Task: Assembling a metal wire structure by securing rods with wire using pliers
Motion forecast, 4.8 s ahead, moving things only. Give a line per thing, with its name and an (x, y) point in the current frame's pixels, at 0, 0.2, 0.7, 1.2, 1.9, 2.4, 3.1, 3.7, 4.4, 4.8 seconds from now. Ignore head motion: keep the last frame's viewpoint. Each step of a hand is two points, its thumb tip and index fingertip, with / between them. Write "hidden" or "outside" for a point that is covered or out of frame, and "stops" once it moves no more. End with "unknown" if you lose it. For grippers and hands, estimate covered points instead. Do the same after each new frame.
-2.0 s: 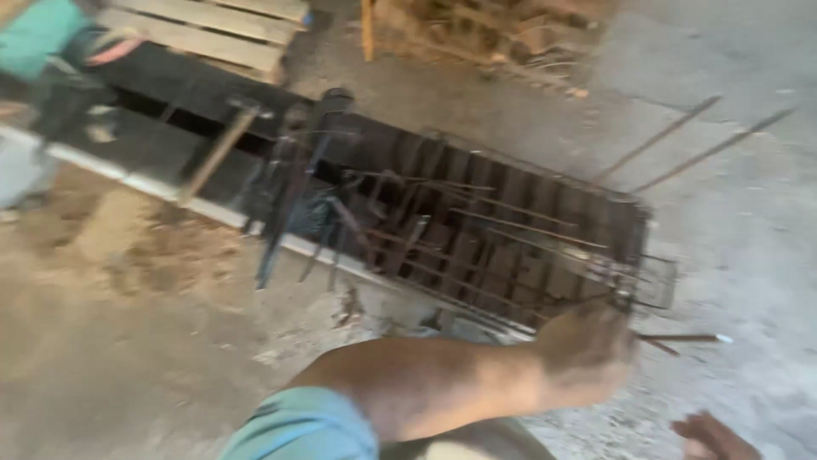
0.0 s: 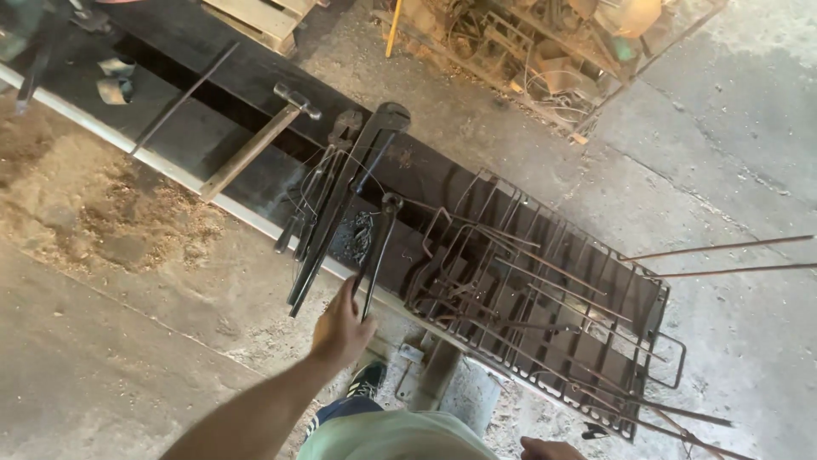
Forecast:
long-handled steel pincers: (378, 249) (377, 272) (520, 425) outside outside outside outside stops
left hand: (374, 316)/(354, 274) (356, 350)/(340, 309) (456, 424)/(465, 382) outside outside outside outside outside stops
right hand: (527, 437)/(522, 446) (508, 453)/(497, 430) outside/(516, 391) outside outside outside outside outside outside outside

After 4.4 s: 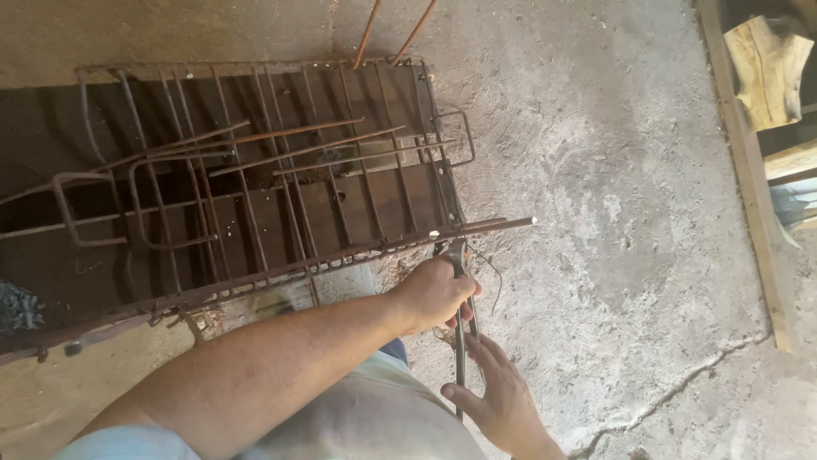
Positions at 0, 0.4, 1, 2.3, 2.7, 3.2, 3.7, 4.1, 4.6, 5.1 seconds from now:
left hand: (472, 284)/(479, 302) (475, 288)/(480, 305) (474, 286)/(477, 300) (477, 291)/(491, 275) (468, 297)/(474, 295) (392, 284)/(404, 296) (441, 247)/(436, 249) (449, 239)/(443, 243) (452, 247)/(447, 252) (454, 249)/(448, 257)
right hand: (442, 386)/(466, 335) (444, 389)/(469, 338) (456, 379)/(467, 352) (475, 374)/(490, 328) (485, 379)/(491, 330) (484, 381)/(489, 330) (484, 374)/(490, 326) (475, 371)/(482, 322) (485, 375)/(485, 325) (463, 370)/(478, 339)

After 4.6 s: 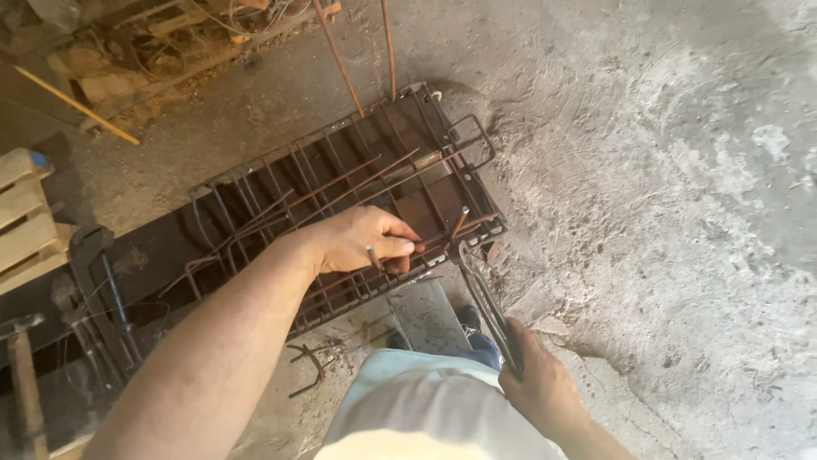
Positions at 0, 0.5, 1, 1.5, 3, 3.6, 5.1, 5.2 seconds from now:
long-handled steel pincers: (486, 307) (482, 305) (475, 305) (471, 309) (470, 315) (477, 313) stops
left hand: (411, 250)/(419, 254) (417, 251)/(416, 259) (426, 243)/(424, 261) stops
right hand: (511, 370)/(511, 319) (496, 369)/(509, 334) (495, 371)/(477, 361) (488, 375)/(470, 352) (478, 370)/(467, 347) (492, 375)/(475, 338) (492, 379)/(466, 349) (490, 375)/(466, 347)

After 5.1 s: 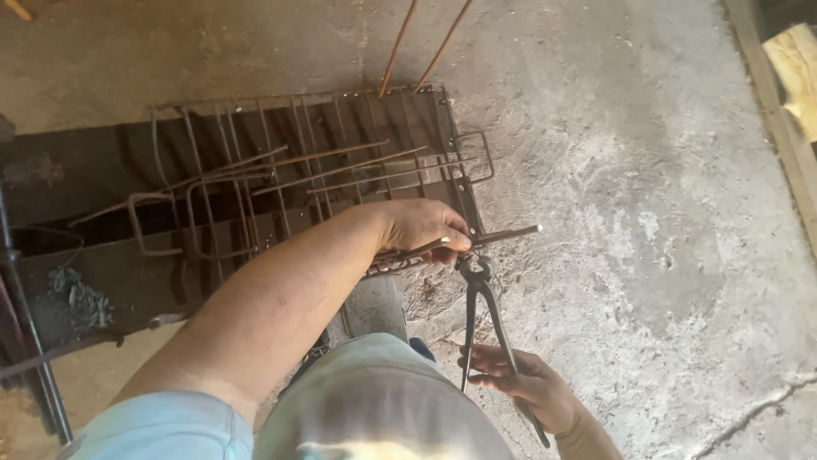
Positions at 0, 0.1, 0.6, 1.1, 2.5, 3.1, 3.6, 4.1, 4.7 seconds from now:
long-handled steel pincers: (486, 326) (488, 323) (489, 318) (490, 320) (463, 300) (457, 294) stops
left hand: (467, 245)/(464, 259) (467, 245)/(463, 260) (467, 246)/(460, 258) (467, 246)/(459, 258) (484, 236)/(466, 257) (483, 249)/(475, 255) (487, 245)/(480, 254) (480, 247)/(479, 248) (485, 240)/(474, 250)
right hand: (496, 382)/(471, 350) (495, 378)/(472, 348) (498, 376)/(473, 356) (493, 353)/(470, 363) (443, 320)/(443, 326) (443, 307)/(443, 312) (441, 297)/(443, 304) (444, 289)/(442, 295) (450, 305)/(445, 295)

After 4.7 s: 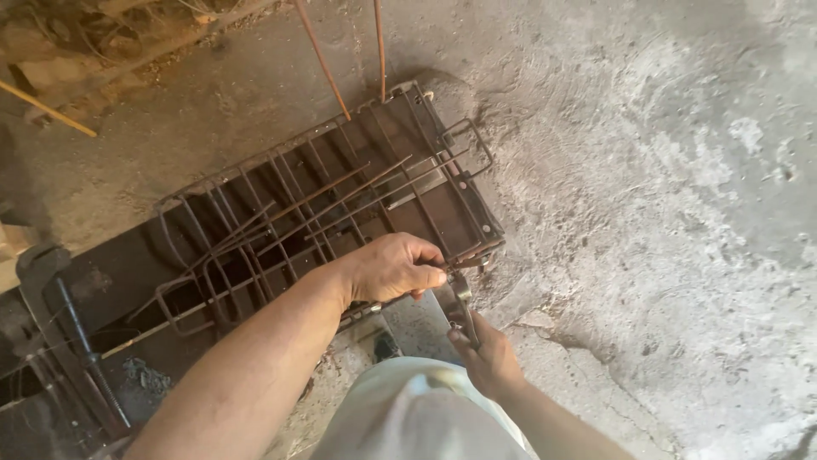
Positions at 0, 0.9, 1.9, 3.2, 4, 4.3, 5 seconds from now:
long-handled steel pincers: (461, 313) (469, 373) (501, 359) (488, 359) (470, 344) stops
left hand: (445, 278)/(438, 289) (437, 289)/(431, 299) (438, 289)/(434, 298) (439, 289)/(433, 306) stops
right hand: (454, 333)/(452, 319) (479, 422)/(479, 422) (487, 379)/(475, 329) (485, 396)/(473, 372) (472, 391)/(465, 332) (466, 378)/(452, 336) (450, 375)/(447, 354)

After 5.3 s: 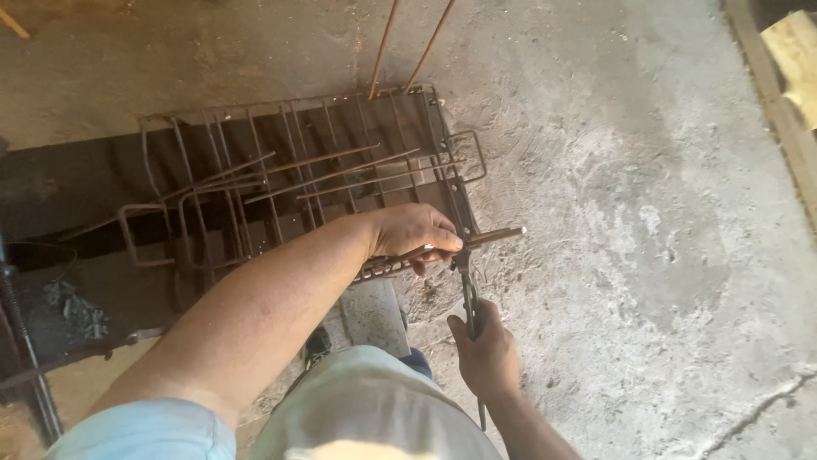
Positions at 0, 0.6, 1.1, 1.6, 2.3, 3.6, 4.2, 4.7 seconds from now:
long-handled steel pincers: (471, 313) (471, 315) (479, 309) (489, 324) (482, 325) (446, 308) (441, 308) (448, 307)
thin tie wire: hidden hidden hidden hidden (506, 310) (472, 323) (465, 327) (472, 322)
left hand: (460, 245)/(446, 264) (394, 171)/(407, 169) (504, 305)/(494, 316) (513, 279)/(509, 309) (452, 330)/(445, 329) (425, 260)/(419, 243) (430, 255)/(426, 244) (422, 259)/(402, 271)
right hand: (454, 319)/(468, 326) (454, 321)/(466, 324) (478, 330)/(484, 319) (488, 371)/(505, 335) (479, 405)/(478, 399) (431, 337)/(426, 340) (429, 322)/(425, 333) (433, 329)/(433, 335)

